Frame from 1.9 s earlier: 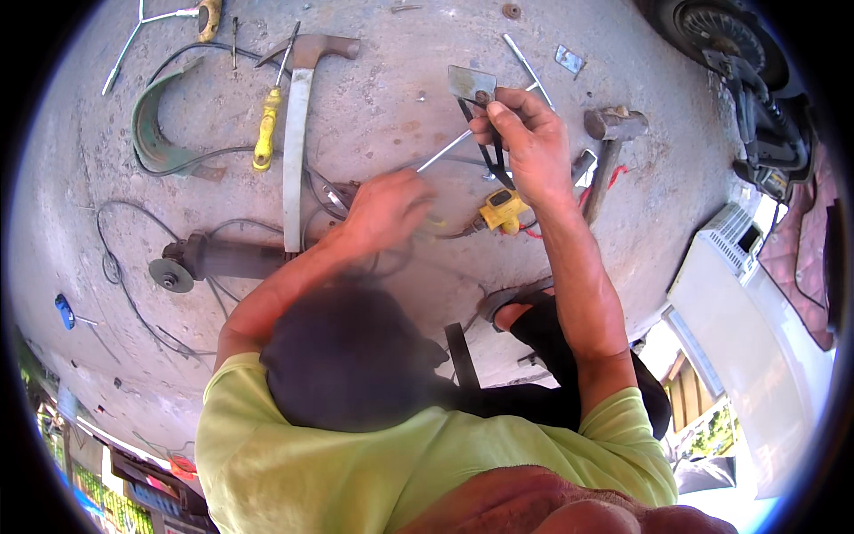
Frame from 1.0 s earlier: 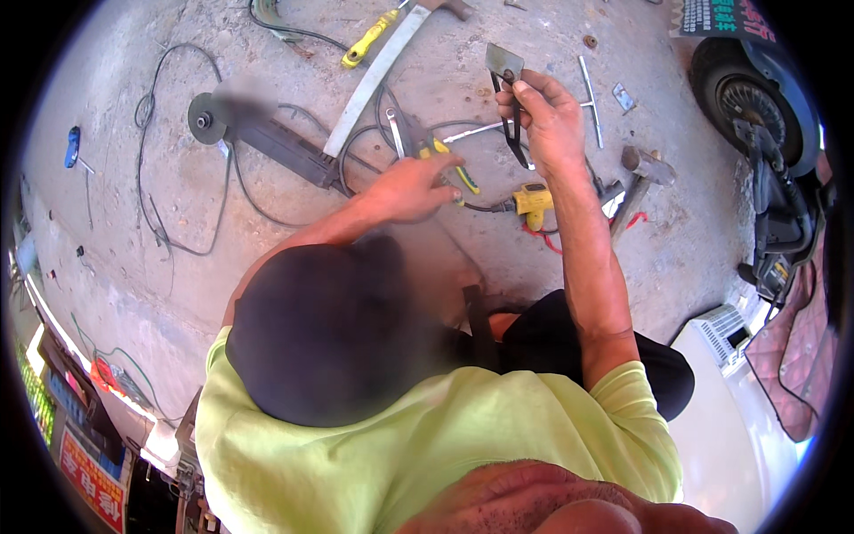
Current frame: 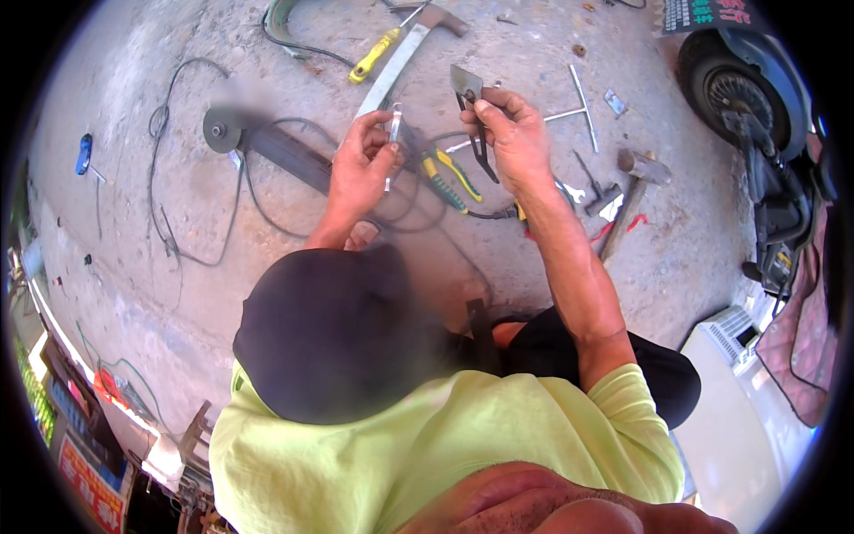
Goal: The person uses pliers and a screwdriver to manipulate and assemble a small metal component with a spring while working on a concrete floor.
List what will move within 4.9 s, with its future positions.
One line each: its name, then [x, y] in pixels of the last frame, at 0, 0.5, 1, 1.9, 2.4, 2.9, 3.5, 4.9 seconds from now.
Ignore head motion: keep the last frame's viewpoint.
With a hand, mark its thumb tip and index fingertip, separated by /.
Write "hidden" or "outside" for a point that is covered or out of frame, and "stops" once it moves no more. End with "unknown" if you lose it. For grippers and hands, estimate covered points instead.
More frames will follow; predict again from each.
black metal bracket with silver plate: [474, 113] [451, 114] [421, 105] [381, 109] [343, 111] [343, 110] [363, 94] [364, 99]
small silver wrench: [392, 144] [435, 119] [406, 117] [371, 164] [341, 162] [342, 169] [352, 149] hidden
yellow-handled screwdriver: [384, 45] [384, 45] [384, 45] [384, 45] [390, 43] [434, 41] [460, 123] [466, 129]
left hand: [393, 146]/[388, 119] [425, 133]/[429, 107] [421, 123]/[407, 96] [378, 109]/[368, 91] [337, 117]/[328, 101] [340, 110]/[328, 94] [363, 107]/[347, 86] [367, 112]/[357, 87]
right hand: [479, 104]/[475, 98] [459, 108]/[456, 99] [422, 118]/[424, 98] [429, 79]/[427, 75] [359, 73]/[375, 57] [442, 78]/[445, 55] [482, 147]/[474, 112] [489, 138]/[473, 135]

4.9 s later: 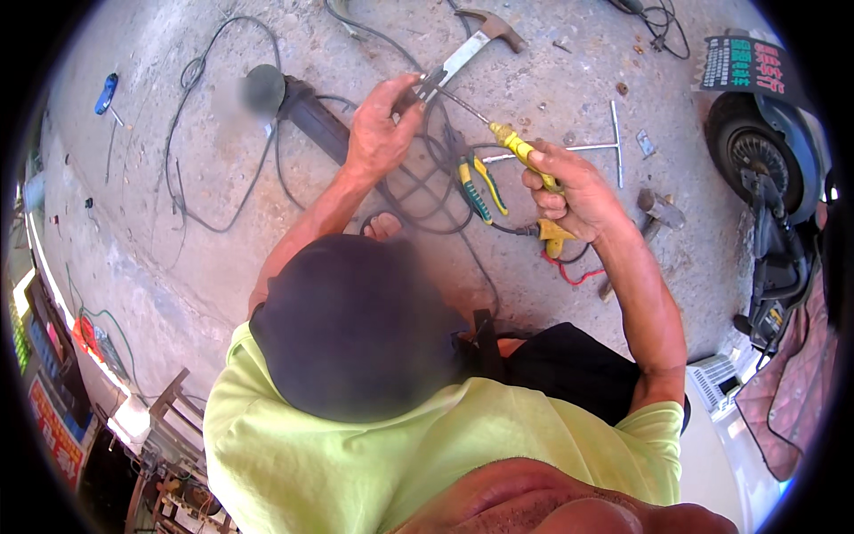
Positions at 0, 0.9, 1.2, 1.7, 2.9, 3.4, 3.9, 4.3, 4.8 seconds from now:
black metal bracket with silver plate: [418, 92] [429, 96] [434, 96] [434, 95] [430, 102] [434, 100] [440, 98] [439, 106] [442, 98]
yellow-handled screwdriver: [514, 143] [519, 147] [518, 157] [520, 158] [518, 160] [517, 161] [526, 167] [517, 175] [529, 153]
left hand: [419, 105]/[413, 79] [431, 108]/[427, 81] [435, 110]/[431, 83] [435, 109]/[434, 81] [431, 115]/[428, 89] [433, 114]/[431, 87] [439, 110]/[438, 84] [437, 116]/[441, 90] [438, 109]/[440, 82]
right hand: [535, 156]/[518, 150] [521, 166]/[518, 153] [528, 158]/[515, 163] [522, 166]/[514, 161] [521, 168]/[522, 159] [523, 163]/[519, 162] [532, 160]/[514, 173] [524, 169]/[511, 179] [526, 167]/[531, 154]

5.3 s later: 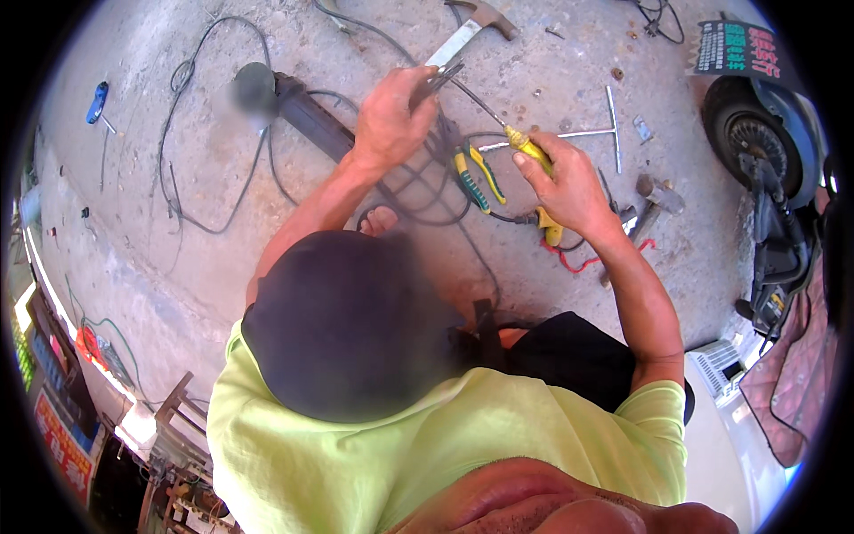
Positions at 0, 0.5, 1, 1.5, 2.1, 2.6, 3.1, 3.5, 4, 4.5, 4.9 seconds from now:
black metal bracket with silver plate: [434, 85] [436, 77] [450, 80] [437, 86] [439, 93] [486, 105] [501, 142] [502, 145] [504, 150] [507, 166] [507, 170]
small silver wrench: hidden hidden hidden hidden hidden hidden [477, 96] [465, 95] [447, 84] [455, 97] [458, 96]
yellow-handled screwdriver: [520, 143] [520, 148] [532, 159] [522, 159] [523, 160] [536, 119] [538, 121] [531, 119] [526, 118] [521, 137] [522, 142]
left hand: [430, 97]/[430, 69] [435, 88]/[432, 61] [439, 92]/[440, 64] [433, 96]/[433, 70] [432, 103]/[432, 76] [483, 121]/[478, 84] [488, 110]/[475, 95] [485, 110]/[478, 109] [477, 103]/[465, 110] [477, 117]/[466, 121] [476, 114]/[468, 119]
right hand: [516, 158]/[518, 148] [528, 144]/[509, 151] [540, 146]/[507, 167] [530, 149]/[507, 168] [525, 158]/[512, 167] [507, 125]/[507, 119] [503, 129]/[503, 123] [501, 130]/[500, 131] [492, 130]/[496, 146] [488, 147]/[499, 168] [489, 147]/[499, 168]

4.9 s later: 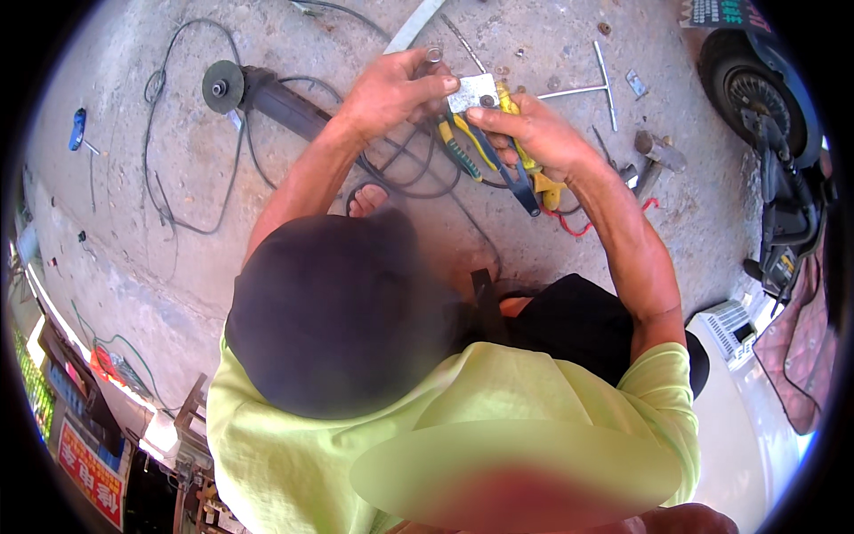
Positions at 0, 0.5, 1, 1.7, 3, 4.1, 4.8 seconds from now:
black metal bracket with silver plate: [492, 133] [480, 126] [475, 125] [489, 122] [447, 83] [452, 85] [461, 93]
small silver wrench: [432, 61] [418, 68] [416, 64] [432, 68] [384, 70] [398, 63] [420, 74]
yellow-handled screwdriver: [506, 103] [497, 94] [495, 93] [506, 89] [468, 107] [516, 62] [491, 72]
left hand: [453, 78]/[446, 84] [445, 74]/[447, 81] [446, 67]/[447, 78] [453, 64]/[457, 78] [410, 73]/[420, 68] [428, 83]/[431, 61] [445, 83]/[439, 87]
right hand: [470, 111]/[485, 133] [456, 101]/[469, 120] [455, 94]/[463, 111] [470, 88]/[474, 102] [482, 113]/[474, 89] [508, 69]/[506, 46] [479, 86]/[491, 77]

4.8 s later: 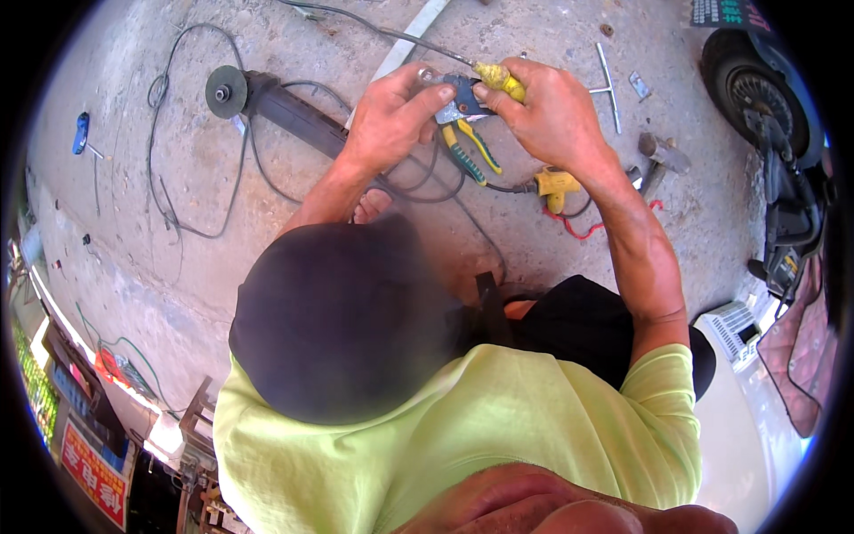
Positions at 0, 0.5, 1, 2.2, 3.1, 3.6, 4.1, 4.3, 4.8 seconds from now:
black metal bracket with silver plate: [464, 97] [462, 94] [464, 90] [479, 90] [427, 63] [424, 65] [423, 65] [422, 58] [438, 49]
small silver wrench: [423, 79] [417, 80] [414, 73] [458, 79] hidden hidden hidden hidden hidden
yellow-handled screwdriver: [494, 76] [496, 72] [499, 69] [508, 78] [513, 90] [498, 99] [490, 90] [498, 98] [515, 102]
left hand: [448, 88]/[443, 92] [448, 84]/[446, 86] [439, 75]/[444, 84] [449, 74]/[460, 67] [414, 61]/[403, 55] [414, 63]/[406, 56] [417, 64]/[403, 54] [419, 63]/[406, 49] [436, 60]/[427, 42]
right hand: [482, 91]/[494, 82] [482, 89]/[499, 82] [481, 85]/[493, 78] [483, 70]/[469, 84] [520, 115]/[522, 79] [526, 129]/[510, 85] [537, 127]/[500, 88] [532, 130]/[503, 90] [526, 124]/[524, 85]

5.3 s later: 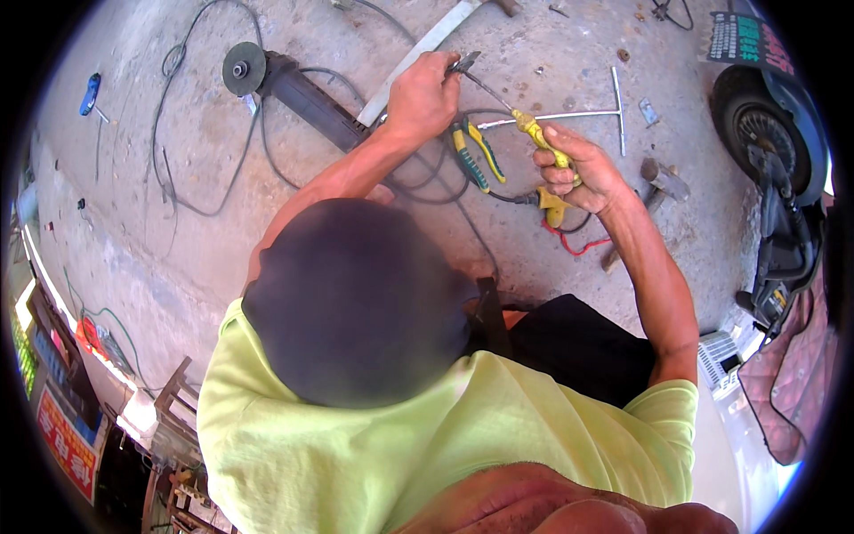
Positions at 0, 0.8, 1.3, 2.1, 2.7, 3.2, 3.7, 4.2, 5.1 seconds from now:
black metal bracket with silver plate: [462, 64] [467, 73] [462, 76] [460, 76] [463, 73] [460, 78] [460, 86] [453, 104] [510, 132]
yellow-handled screwdriver: [531, 128] [534, 138] [526, 138] [522, 147] [534, 142] [537, 133] [547, 127] [543, 122] [541, 97]
left hand: [454, 78]/[455, 58] [458, 79]/[458, 62] [455, 78]/[456, 62] [455, 82]/[455, 62] [454, 92]/[456, 63] [458, 93]/[454, 64] [455, 99]/[454, 76] [449, 95]/[451, 79] [444, 79]/[453, 49]
right hand: [549, 132]/[531, 134] [544, 132]/[530, 144] [530, 146]/[528, 116] [531, 144]/[520, 153] [535, 147]/[527, 153] [540, 144]/[545, 127] [552, 139]/[556, 117] [548, 136]/[550, 113] [520, 109]/[514, 101]

